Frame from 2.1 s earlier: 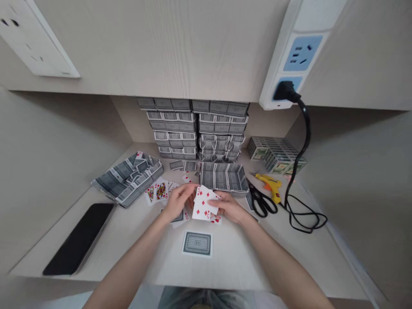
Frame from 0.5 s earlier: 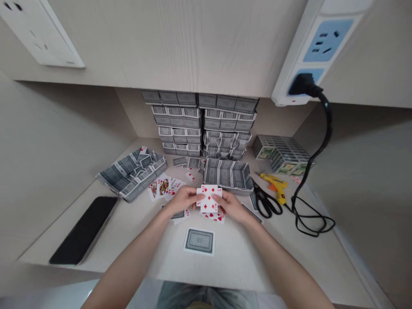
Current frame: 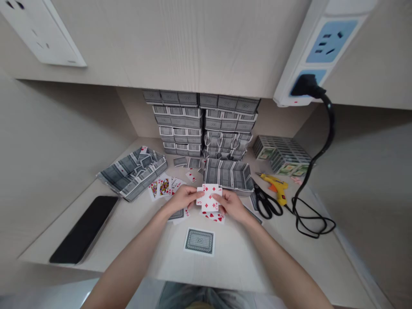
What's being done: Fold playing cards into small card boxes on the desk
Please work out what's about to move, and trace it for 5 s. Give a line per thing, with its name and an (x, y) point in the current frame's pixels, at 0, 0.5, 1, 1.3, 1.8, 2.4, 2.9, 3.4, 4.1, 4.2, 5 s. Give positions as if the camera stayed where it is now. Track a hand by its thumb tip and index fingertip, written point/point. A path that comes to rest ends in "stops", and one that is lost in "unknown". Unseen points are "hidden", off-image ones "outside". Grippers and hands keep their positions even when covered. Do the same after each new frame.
left hand: (204, 194)/(195, 203) (205, 194)/(197, 204) (201, 195)/(199, 203) (206, 198)/(204, 202) (207, 196)/(202, 204) (208, 196)/(203, 202) (204, 192)/(200, 203) (203, 190)/(200, 203) (208, 193)/(198, 204) (208, 193)/(199, 204) (207, 195)/(196, 205)
right hand: (214, 196)/(216, 203) (213, 196)/(214, 202) (214, 196)/(214, 201) (212, 199)/(216, 206) (213, 198)/(217, 206) (212, 198)/(217, 206) (210, 200)/(216, 211) (207, 202)/(213, 213) (213, 199)/(217, 208) (213, 200)/(216, 208) (219, 195)/(212, 193)

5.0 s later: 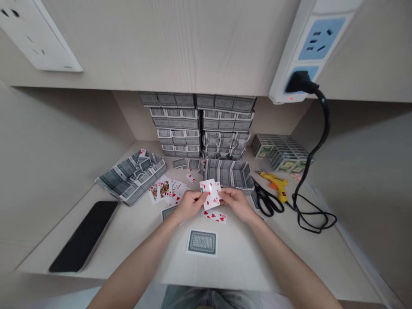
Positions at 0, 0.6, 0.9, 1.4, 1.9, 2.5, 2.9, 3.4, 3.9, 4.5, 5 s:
pair of red-suit playing cards: (210, 194) (210, 194) (213, 196) (215, 197) (215, 199) (214, 197) (213, 196) (211, 196) (216, 200) stops
left hand: (209, 195)/(198, 206) (210, 197)/(203, 209) (215, 202)/(210, 215) (215, 204)/(212, 215) (218, 209)/(218, 216) (215, 202)/(211, 217) (216, 203)/(213, 217) (214, 201)/(209, 217) (217, 202)/(208, 221) (217, 204)/(207, 226) (213, 200)/(211, 205)
right hand: (220, 194)/(213, 193) (220, 195)/(216, 195) (222, 197)/(220, 196) (224, 195)/(220, 188) (222, 197)/(219, 192) (224, 195)/(218, 191) (222, 197)/(217, 191) (221, 198)/(217, 194) (226, 186)/(210, 196) (220, 197)/(219, 206) (223, 196)/(218, 190)

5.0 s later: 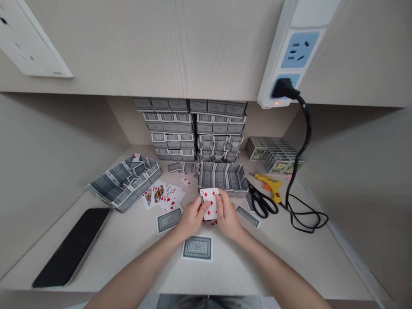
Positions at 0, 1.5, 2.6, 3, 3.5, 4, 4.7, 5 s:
pair of red-suit playing cards: (209, 203) (205, 211) (204, 211) (205, 214) (203, 218) (199, 225) (204, 196) (203, 197)
left hand: (208, 203)/(206, 209) (198, 199)/(201, 200) (203, 203)/(202, 202) (205, 204)/(202, 212) (207, 206)/(200, 215) (208, 207)/(202, 218) (206, 198)/(200, 198) (204, 198)/(200, 199)
right hand: (217, 199)/(212, 194) (211, 199)/(211, 200) (209, 200)/(209, 204) (208, 205)/(210, 209) (207, 208)/(209, 216) (206, 215)/(209, 222) (211, 197)/(215, 201) (210, 198)/(215, 203)

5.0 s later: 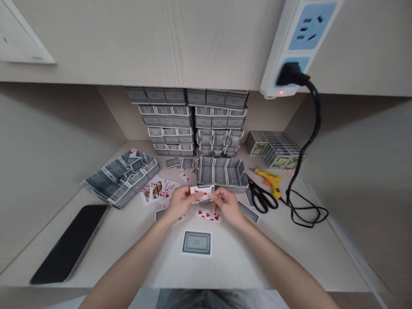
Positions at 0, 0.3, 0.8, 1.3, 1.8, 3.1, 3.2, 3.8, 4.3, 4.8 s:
pair of red-suit playing cards: (202, 193) (202, 198) (206, 190) (204, 192) (201, 199) (200, 204) (200, 204) (202, 208) stops
left hand: (203, 194)/(199, 195) (204, 198)/(198, 200) (201, 192)/(204, 194) (201, 191)/(203, 191) (196, 193)/(197, 198) (196, 195)/(199, 196) (196, 195)/(199, 196) (199, 197)/(202, 199) (200, 196)/(203, 196) (203, 198)/(198, 207)
right hand: (210, 194)/(214, 199) (210, 195)/(211, 192) (214, 190)/(215, 190) (210, 194)/(212, 190) (208, 195)/(210, 197) (207, 196)/(208, 197) (206, 197)/(209, 197) (209, 191)/(197, 205) (207, 196)/(198, 203) (206, 198)/(204, 208)

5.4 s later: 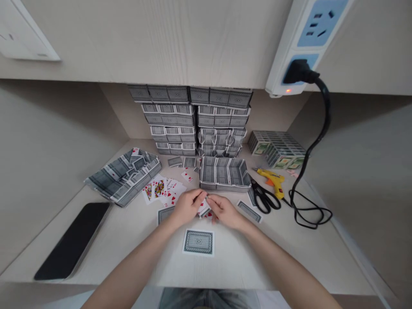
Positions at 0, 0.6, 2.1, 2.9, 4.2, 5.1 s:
pair of red-suit playing cards: (204, 208) (206, 208) (209, 198) (204, 199) (205, 194) (205, 204)
left hand: (206, 196)/(207, 201) (207, 196)/(205, 204) (205, 193)/(204, 202) (204, 192)/(199, 203) (199, 191)/(202, 182) (202, 195)/(212, 188)
right hand: (206, 200)/(205, 208) (205, 201)/(203, 203) (213, 192)/(214, 201) (203, 202)/(204, 201) (210, 196)/(212, 197) (207, 203)/(204, 198)

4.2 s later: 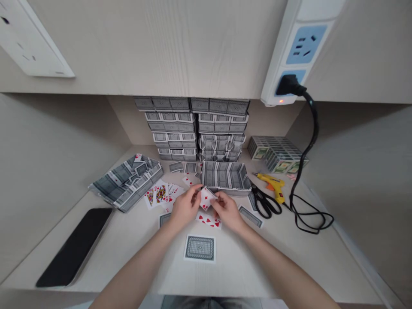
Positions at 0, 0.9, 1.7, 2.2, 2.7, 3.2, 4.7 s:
pair of red-suit playing cards: (206, 198) (206, 208) (206, 202) (211, 197) (212, 203) stops
left hand: (200, 196)/(203, 187) (203, 200)/(212, 193) (194, 190)/(196, 189) (198, 194)/(194, 191) (213, 218)/(206, 212) (204, 213)/(204, 212) (216, 221)/(211, 212)
right hand: (211, 201)/(213, 202) (208, 208)/(205, 203) (210, 203)/(205, 198) (219, 195)/(212, 196) (214, 201)/(210, 192) (212, 200)/(208, 195) (209, 205)/(209, 197)

